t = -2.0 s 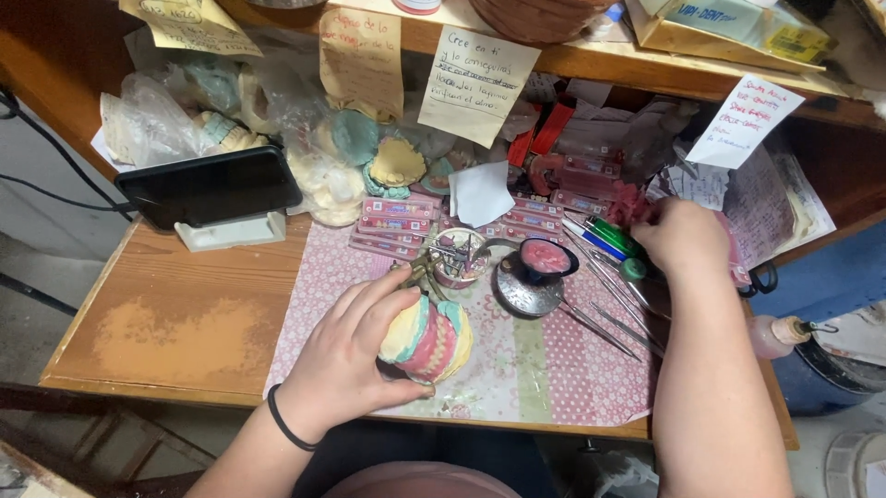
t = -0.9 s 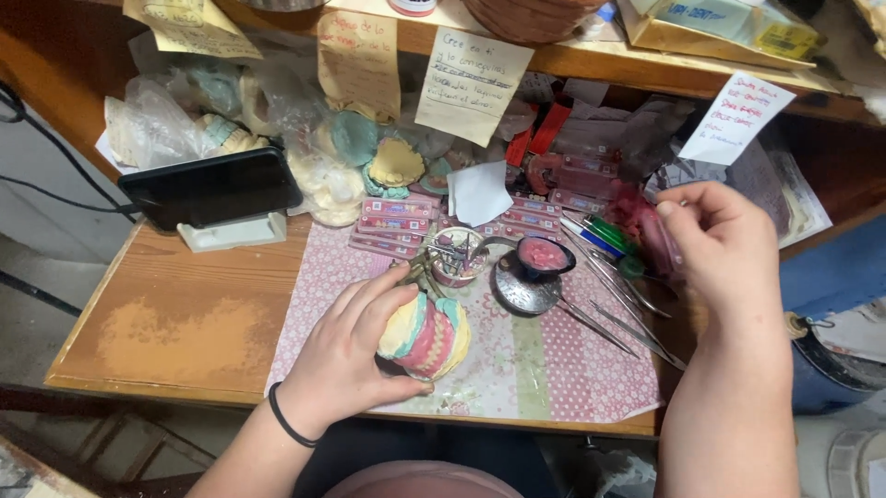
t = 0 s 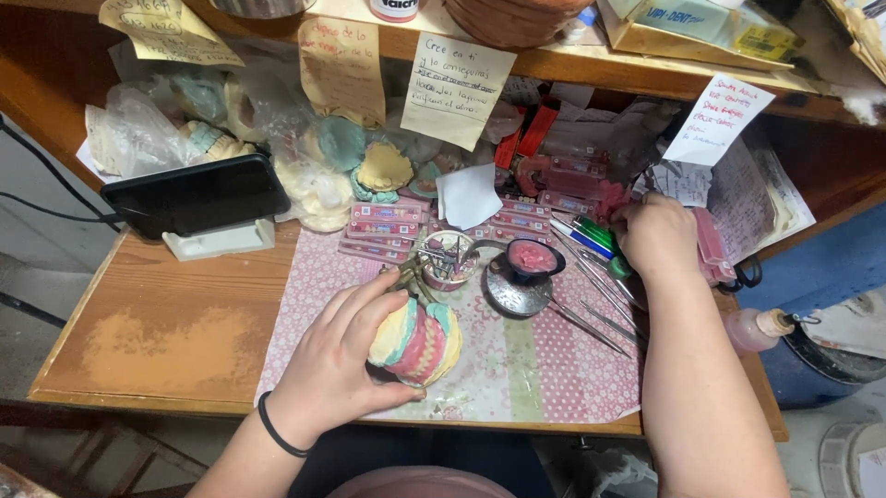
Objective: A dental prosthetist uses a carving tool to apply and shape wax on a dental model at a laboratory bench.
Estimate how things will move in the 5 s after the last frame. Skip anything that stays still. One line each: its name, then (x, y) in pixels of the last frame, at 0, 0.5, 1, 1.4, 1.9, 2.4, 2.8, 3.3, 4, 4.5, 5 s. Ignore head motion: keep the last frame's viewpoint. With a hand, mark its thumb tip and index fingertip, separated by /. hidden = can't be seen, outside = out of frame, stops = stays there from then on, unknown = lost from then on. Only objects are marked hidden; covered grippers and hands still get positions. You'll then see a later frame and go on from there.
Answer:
right hand: (627, 231)/(619, 216) (639, 219)/(643, 221) (552, 252)/(552, 252) (649, 209)/(633, 199) (636, 233)/(605, 212) (617, 227)/(598, 218) (620, 225)/(601, 215) (626, 225)/(600, 214) (649, 234)/(618, 223) (651, 244)/(613, 231) (659, 251)/(631, 243)

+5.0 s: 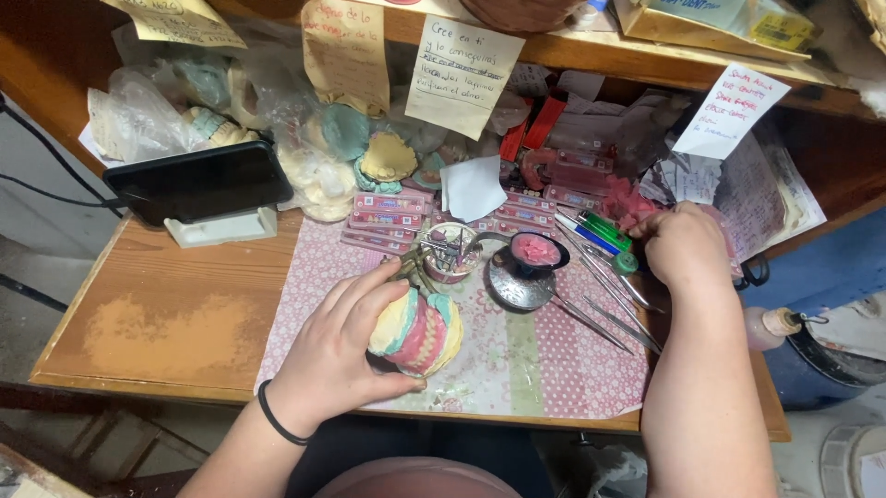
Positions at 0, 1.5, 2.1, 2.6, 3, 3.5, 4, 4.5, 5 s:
left hand: (426, 386)/(404, 286) (416, 387)/(400, 287) (405, 383)/(400, 281) (403, 384)/(400, 282) (404, 384)/(402, 280) (405, 383)/(403, 279) (407, 382)/(403, 279) (408, 383)/(402, 279) (413, 387)/(397, 283)
right hand: (664, 246)/(636, 237) (552, 337)/(560, 331) (495, 308)/(500, 285) (498, 306)/(505, 287) (499, 304)/(506, 287) (498, 304)/(505, 283) (505, 300)/(506, 285) (508, 296)/(503, 291) (536, 299)/(553, 296)

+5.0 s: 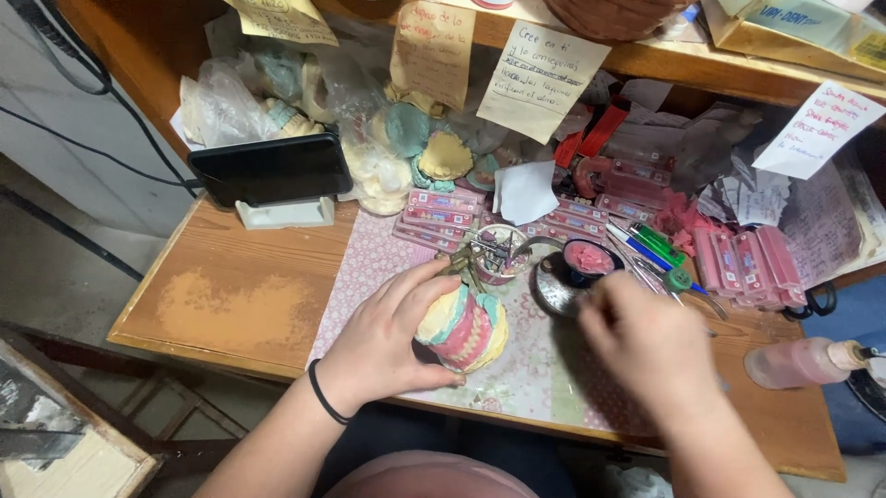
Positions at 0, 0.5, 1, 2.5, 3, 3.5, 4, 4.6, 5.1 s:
metal wax carving tool: hidden hidden hidden (631, 338) (690, 340) (621, 333) (663, 333) stops
right hand: (588, 309)/(607, 308) (633, 258)/(634, 261) (631, 259)/(629, 253) (654, 368)/(659, 360) (686, 357)/(677, 320) (620, 332)/(607, 326) (649, 313)/(633, 308) stops

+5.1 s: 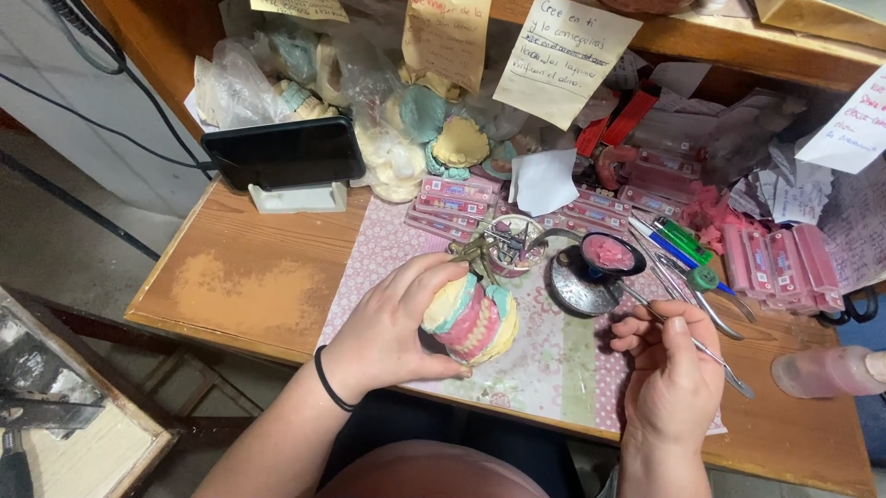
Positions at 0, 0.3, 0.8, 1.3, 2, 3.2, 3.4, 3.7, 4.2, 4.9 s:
right hand: (673, 318)/(656, 310) (673, 318)/(655, 310) (673, 318)/(655, 311) (672, 318)/(656, 311) (674, 319)/(656, 311) (686, 329)/(668, 323) (707, 332)/(693, 321) (697, 328)/(682, 314) (705, 333)/(692, 319) (694, 329)/(678, 318)

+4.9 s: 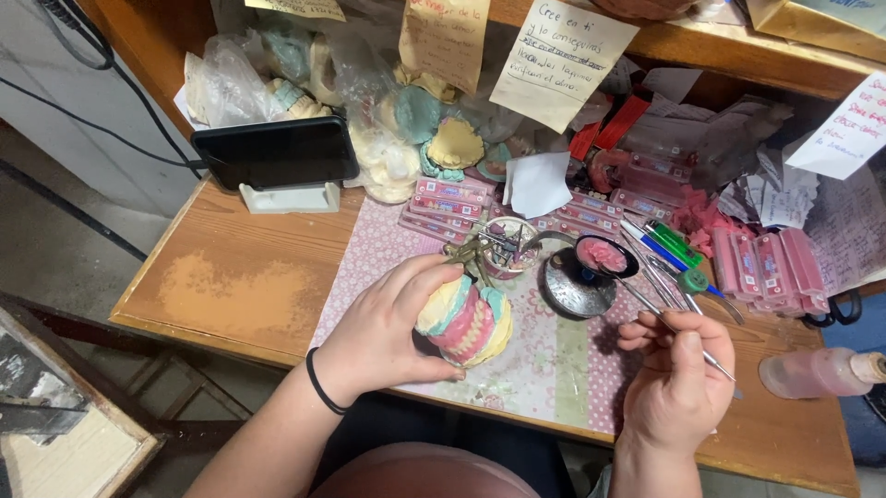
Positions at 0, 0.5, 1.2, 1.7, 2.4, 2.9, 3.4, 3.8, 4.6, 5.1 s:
metal wax carving tool: (674, 329) (674, 330) (558, 378) (553, 375) (674, 320) (563, 377) (547, 381) (547, 372) (528, 404) (679, 317)
right hand: (687, 331)/(671, 320) (682, 328)/(665, 318) (576, 402)/(553, 377) (565, 398)/(543, 374) (684, 321)/(665, 310) (578, 401)/(554, 375) (563, 409)/(541, 381) (560, 399)/(541, 370) (527, 430)/(515, 406) (698, 320)/(679, 310)

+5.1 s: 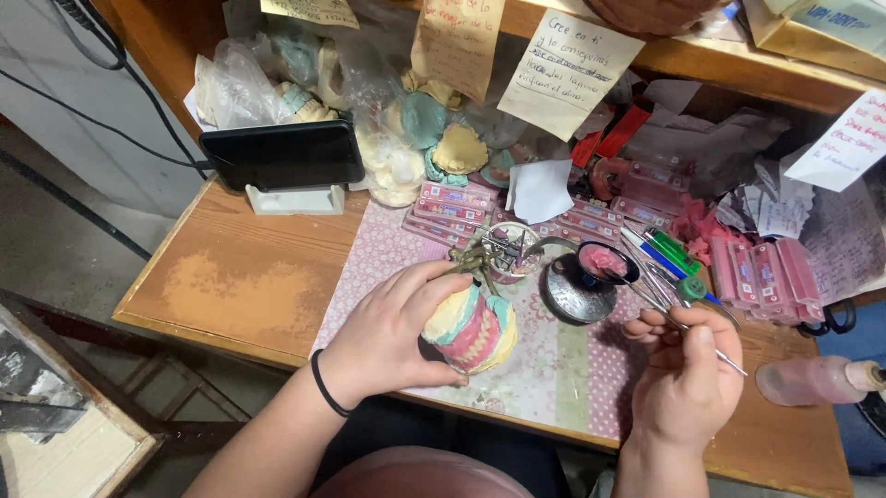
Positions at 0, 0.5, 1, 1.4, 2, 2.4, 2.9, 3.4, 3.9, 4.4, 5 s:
metal wax carving tool: (680, 324) (675, 357) (559, 379) (560, 382) (553, 382) (557, 374) (555, 367) (555, 368) (558, 369) (558, 369) (692, 328)
right hand: (699, 327)/(680, 316) (681, 355)/(662, 341) (577, 399)/(553, 378) (579, 402)/(555, 384) (572, 404)/(546, 385) (581, 395)/(554, 379) (574, 390)/(549, 371) (575, 393)/(548, 371) (580, 389)/(554, 372) (580, 392)/(553, 373) (712, 331)/(689, 320)

